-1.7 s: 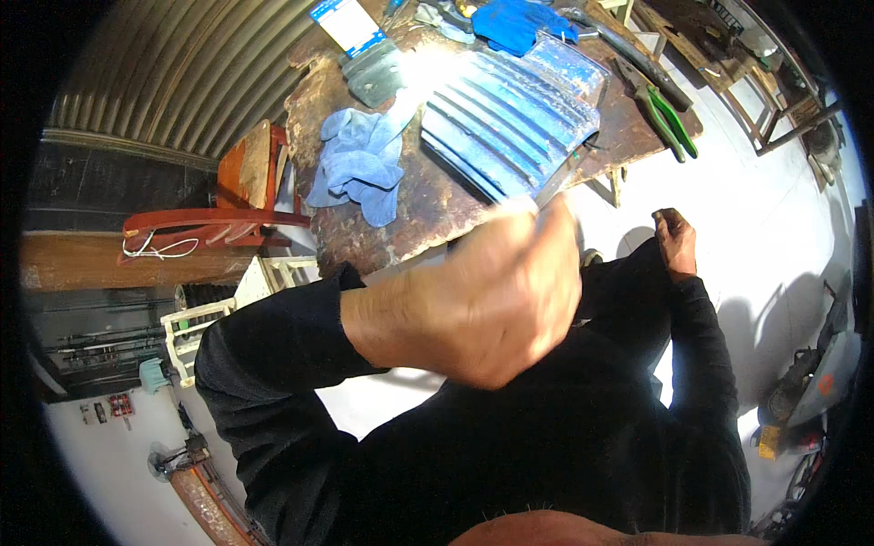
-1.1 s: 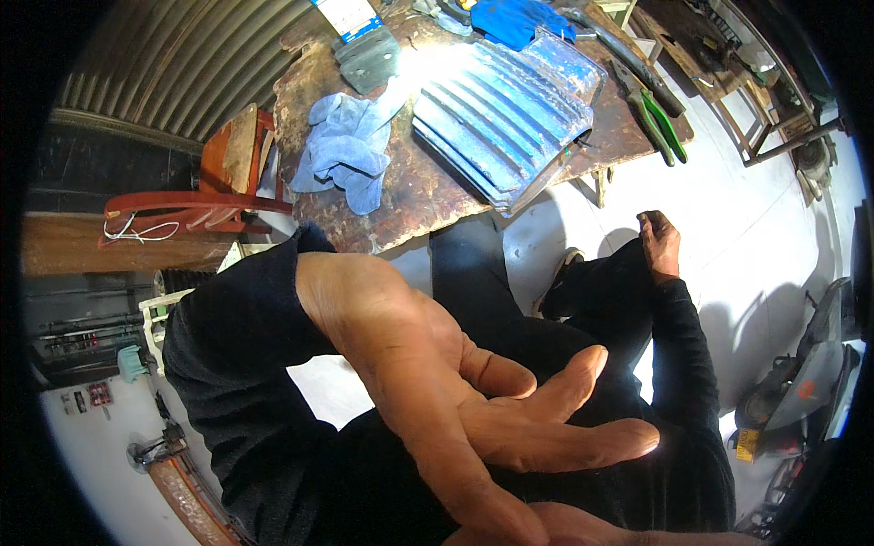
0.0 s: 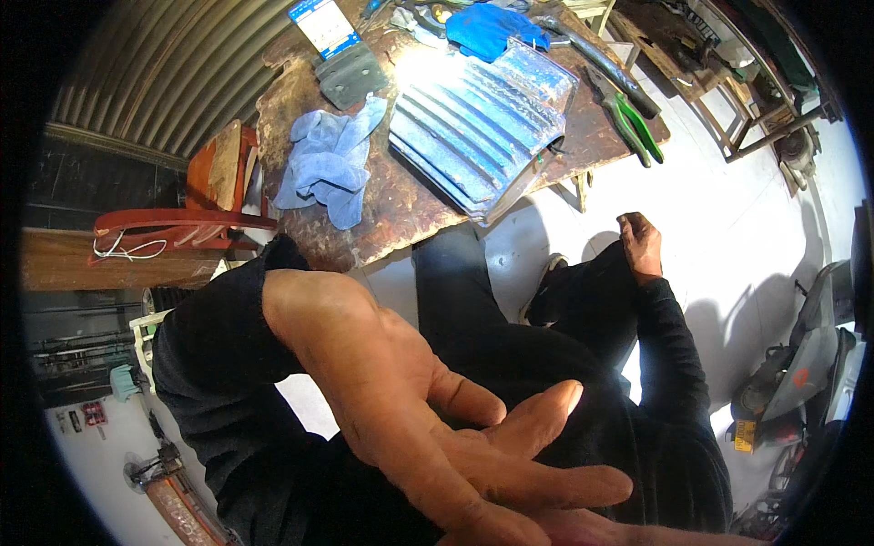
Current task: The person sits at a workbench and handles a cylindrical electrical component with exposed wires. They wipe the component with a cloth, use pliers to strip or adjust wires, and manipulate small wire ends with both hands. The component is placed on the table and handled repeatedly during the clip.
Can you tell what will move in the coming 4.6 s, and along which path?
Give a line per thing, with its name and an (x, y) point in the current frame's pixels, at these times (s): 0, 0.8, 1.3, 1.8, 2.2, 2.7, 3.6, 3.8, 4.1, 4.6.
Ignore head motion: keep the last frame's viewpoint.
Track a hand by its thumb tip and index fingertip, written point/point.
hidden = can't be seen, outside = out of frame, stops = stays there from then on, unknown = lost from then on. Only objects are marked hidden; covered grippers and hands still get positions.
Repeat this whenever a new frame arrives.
left hand: (522, 426)/(583, 453) (561, 401)/(606, 439) (505, 287)/(520, 260) (470, 292)/(477, 266) (468, 297)/(473, 265) (455, 240)/(424, 214) (460, 310)/(459, 275) (449, 287)/(453, 253) (448, 238)/(433, 224) (450, 242)/(433, 243)
right hand: (623, 219)/(622, 223) (625, 219)/(624, 220) (622, 219)/(621, 219) (619, 220)/(619, 221) (620, 217)/(620, 217) (622, 219)/(621, 221) (608, 215)/(607, 216) stops

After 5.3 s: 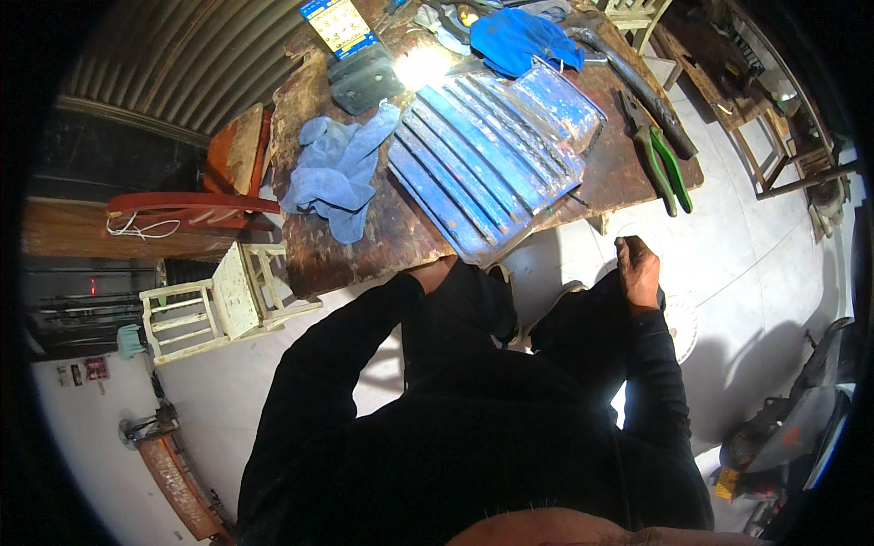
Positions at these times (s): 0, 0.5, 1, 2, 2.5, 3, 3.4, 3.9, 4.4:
thin copper wire: hidden hidden hidden hidden hidden hidden (607, 321) (577, 315) (578, 336)
left hand: (449, 258)/(445, 250) (433, 246)/(428, 231) (432, 256)/(424, 230) (419, 276)/(421, 243) (423, 274)/(426, 240) (479, 265)/(473, 233) (579, 346)/(596, 312) (486, 337)/(484, 332) (479, 340)/(487, 341)
right hand: (620, 241)/(622, 245) (715, 276)/(703, 270) (677, 283)/(675, 280) (618, 292)/(625, 290) (612, 277)/(610, 275) (691, 259)/(686, 248) (608, 341)/(602, 328) (692, 297)/(692, 294) (670, 340)/(663, 346)

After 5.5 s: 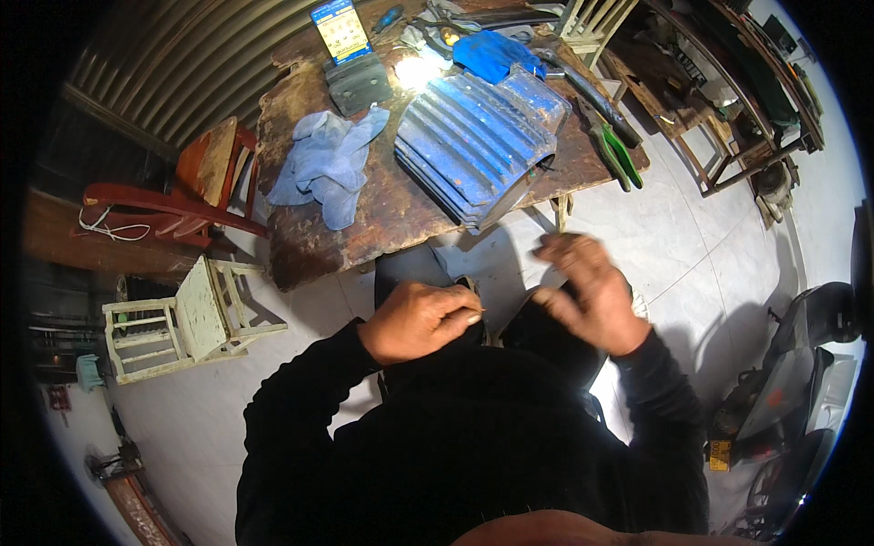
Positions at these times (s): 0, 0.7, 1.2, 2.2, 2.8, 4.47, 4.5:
thin copper wire: (513, 310) (499, 280) (491, 315) (491, 253) (489, 233) hidden hidden
left hand: (473, 315)/(475, 307) (445, 290)/(449, 286) (434, 284)/(438, 283) (473, 273)/(477, 279) (501, 262)/(503, 263) (373, 32)/(375, 26) (374, 42)/(378, 39)
right hand: (553, 288)/(551, 256) (545, 278)/(547, 275) (594, 259)/(597, 249) (603, 250)/(601, 244) (554, 219)/(551, 205) (471, 174)/(474, 153) (469, 173)/(472, 152)

